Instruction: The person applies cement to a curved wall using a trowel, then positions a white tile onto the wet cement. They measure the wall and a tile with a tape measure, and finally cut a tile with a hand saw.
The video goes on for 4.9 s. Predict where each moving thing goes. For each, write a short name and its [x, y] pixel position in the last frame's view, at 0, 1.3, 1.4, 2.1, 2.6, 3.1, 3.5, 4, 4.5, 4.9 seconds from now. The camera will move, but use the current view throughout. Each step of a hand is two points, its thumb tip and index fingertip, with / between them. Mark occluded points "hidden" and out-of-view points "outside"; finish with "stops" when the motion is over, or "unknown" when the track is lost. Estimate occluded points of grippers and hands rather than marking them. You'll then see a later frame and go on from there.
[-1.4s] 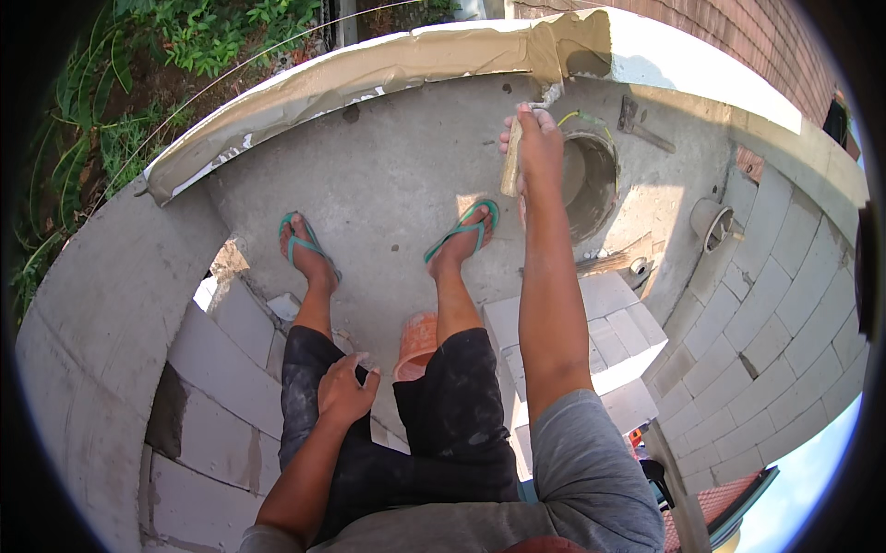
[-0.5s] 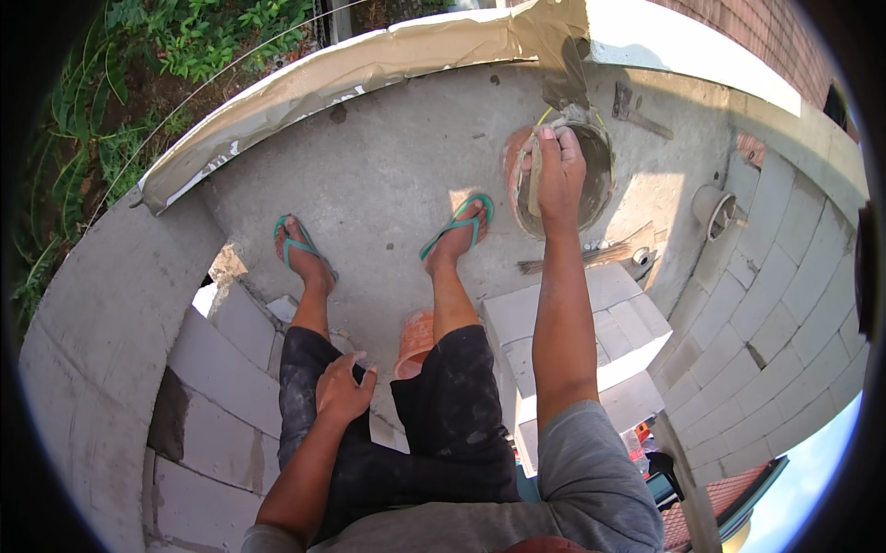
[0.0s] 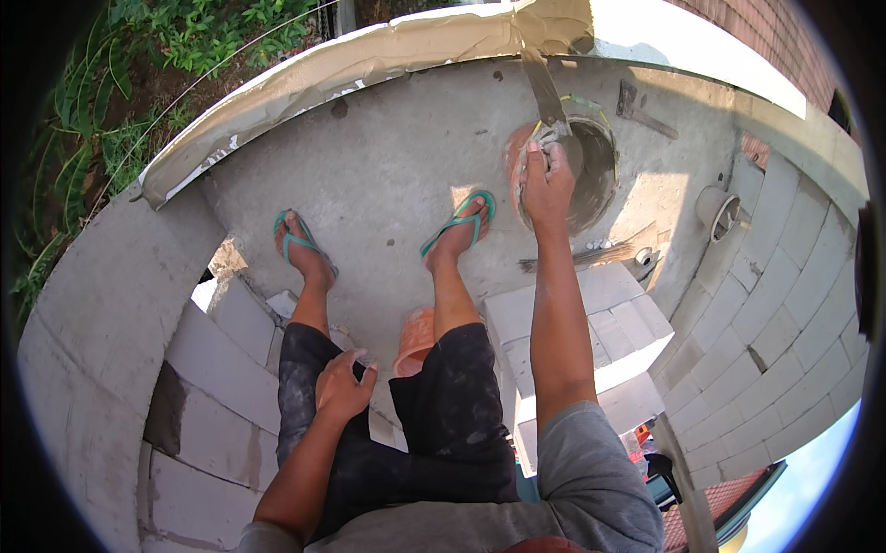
wooden-handled trowel: [547, 118] [574, 168] stops
clear plastic bottle with red cap: hidden hidden hidden [635, 451] [635, 451] [635, 451] [635, 455] [656, 420] [656, 395] [656, 395]
left hand: [372, 368]/[359, 354] [363, 364]/[349, 348] [360, 363]/[347, 343] [195, 264]/[183, 258] [281, 301]/[260, 268] [353, 357]/[329, 327] [465, 320]/[442, 284] [429, 288]/[407, 255] [488, 195]/[469, 167] [422, 207]/[399, 182]
right hand: [532, 141]/[531, 155] [529, 229]/[540, 222] [512, 287]/[525, 275] [422, 440]/[424, 436] [593, 475]/[590, 478] [558, 446]/[559, 448] [639, 454]/[631, 462] [660, 417]/[654, 421] [639, 399]/[642, 402] [637, 410]/[639, 419]

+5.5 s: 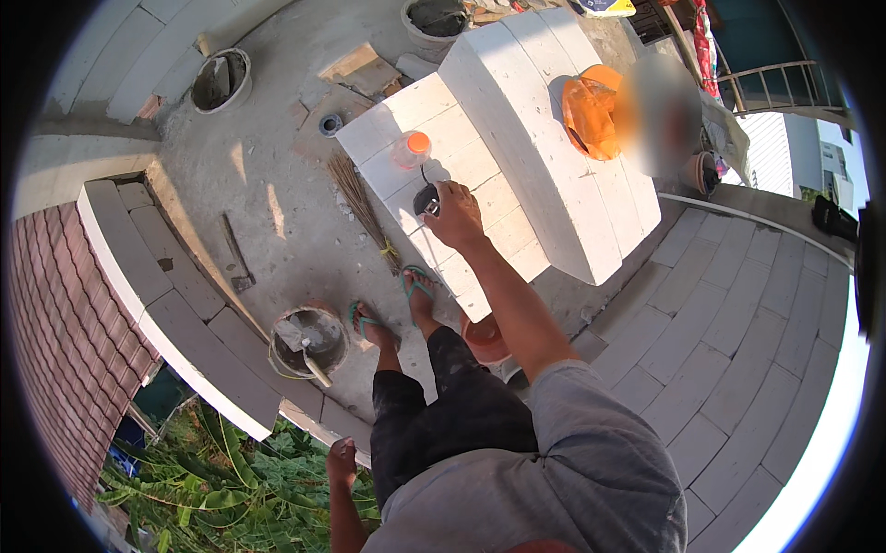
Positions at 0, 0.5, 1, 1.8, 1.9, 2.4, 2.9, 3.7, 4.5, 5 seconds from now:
orange baseball cap: [594, 113] [608, 114] [432, 99] [442, 136] stops
long white concrete block: [533, 155] [533, 155] [533, 155] [524, 159] [519, 160] [514, 156] [522, 214] [522, 263] [491, 349] [420, 418]
left hand: [350, 442]/[349, 440] [355, 432]/[354, 429] [350, 434]/[350, 432] [331, 423]/[331, 421] [332, 424]/[331, 422] [341, 419]/[337, 416] [323, 406]/[317, 399] [521, 232]/[556, 231] [460, 384]/[475, 361] [408, 488]/[381, 480]
right hand: [429, 211]/[445, 178] [624, 106]/[640, 92] [479, 109]/[483, 75] [628, 246]/[611, 251] [618, 247]/[604, 257] [552, 264]/[597, 210] [543, 328]/[586, 292] [527, 345]/[580, 314] [554, 397]/[573, 353] [466, 425]/[415, 430]

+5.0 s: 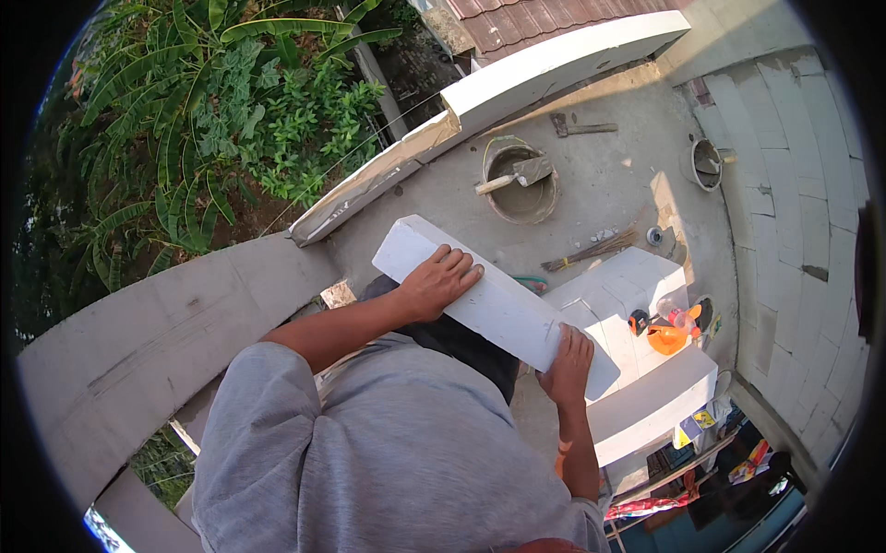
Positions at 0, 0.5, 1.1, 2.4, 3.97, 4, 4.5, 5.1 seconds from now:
long white concrete block: [491, 303] [378, 227] [365, 183] [364, 170] [367, 169] [368, 169] [377, 158] [377, 161]
left hand: [444, 295]/[476, 270] [333, 269]/[328, 229] [335, 238]/[322, 205] [342, 213]/[330, 182] [338, 206]/[332, 178] [338, 206]/[331, 178] [344, 211]/[331, 177] [332, 207]/[300, 202]
right hand: [542, 362]/[563, 324] [449, 224]/[417, 193] [403, 164]/[380, 152] [410, 142]/[390, 136] [419, 148]/[390, 134] [419, 148]/[389, 134] [436, 122]/[448, 100] [460, 120]/[504, 119]

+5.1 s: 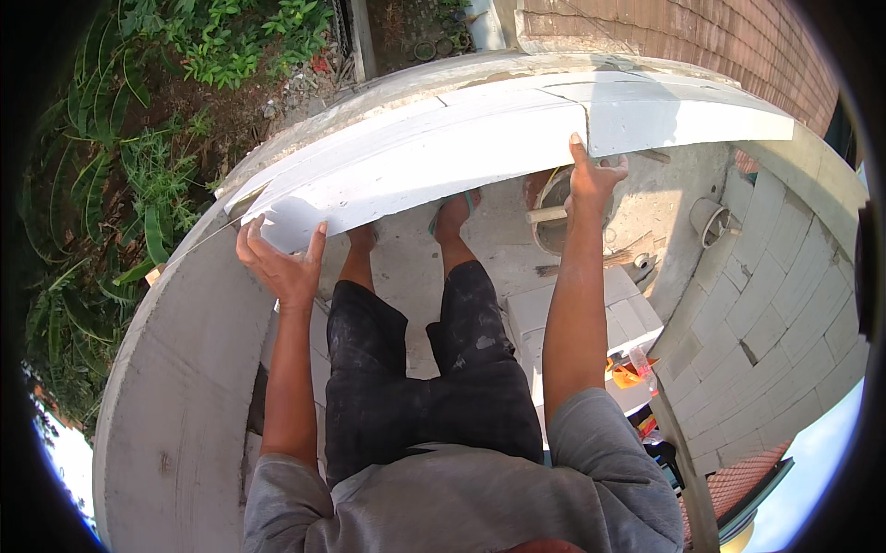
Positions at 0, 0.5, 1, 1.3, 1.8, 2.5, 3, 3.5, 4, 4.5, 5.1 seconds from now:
long white concrete block: [419, 163] [416, 163] [418, 164] [420, 160] [422, 159] [407, 172] [395, 173] [393, 164] [400, 159] [401, 160] [419, 158]
left hand: [321, 228]/[259, 218] [289, 217]/[276, 221] [289, 216]/[273, 220] [282, 218]/[268, 222] [277, 221]/[265, 221] [287, 220]/[269, 226] [291, 220]/[273, 228] [295, 219]/[273, 229] [299, 213]/[276, 224] [298, 211]/[275, 223] [274, 221]/[265, 223]
right hand: [570, 138]/[616, 158] [579, 135]/[585, 135] [578, 136]/[582, 137] [574, 134]/[579, 135] [563, 139]/[611, 157] [341, 276]/[382, 264] [342, 258]/[372, 244] [355, 225]/[382, 218] [387, 188]/[412, 196] [364, 186]/[393, 197] [428, 147]/[450, 166]

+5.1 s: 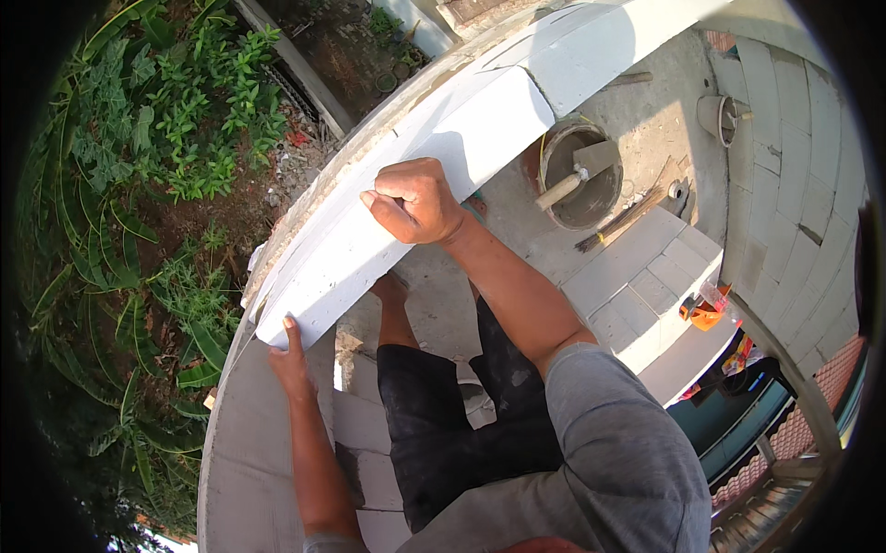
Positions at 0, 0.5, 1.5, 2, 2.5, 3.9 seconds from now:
long white concrete block: [392, 200] [395, 190] [371, 207] stops
left hand: [288, 317]/[286, 318] [281, 320]/[283, 318] [344, 413]/[308, 397] [393, 430]/[358, 401] [393, 427]/[367, 412] [381, 414]/[372, 411]
right hand: [373, 196]/[408, 202] [391, 189]/[427, 197] [600, 353]/[605, 346] [615, 303]/[614, 305] [609, 368]/[614, 363] [610, 377]/[602, 378]

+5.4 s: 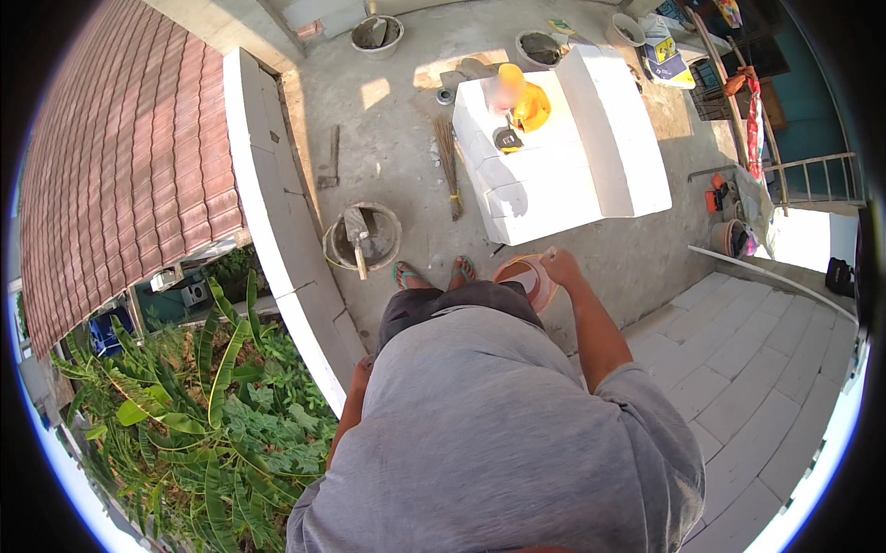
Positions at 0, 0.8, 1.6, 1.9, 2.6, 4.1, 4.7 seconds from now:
black and orange tape measure: [508, 140] [509, 144] [437, 288] [421, 340] [378, 411] [323, 370] [323, 374]
left hand: [377, 353]/[375, 351] [416, 357]/[424, 366] [435, 296]/[443, 291] [417, 347]/[423, 338] [406, 445]/[409, 443] outside outside
right hand: [540, 259]/[546, 260] [503, 157]/[517, 133] [439, 269]/[425, 263] [437, 345]/[411, 330] [399, 394]/[377, 397] [329, 370]/[326, 369] [330, 373]/[324, 371]

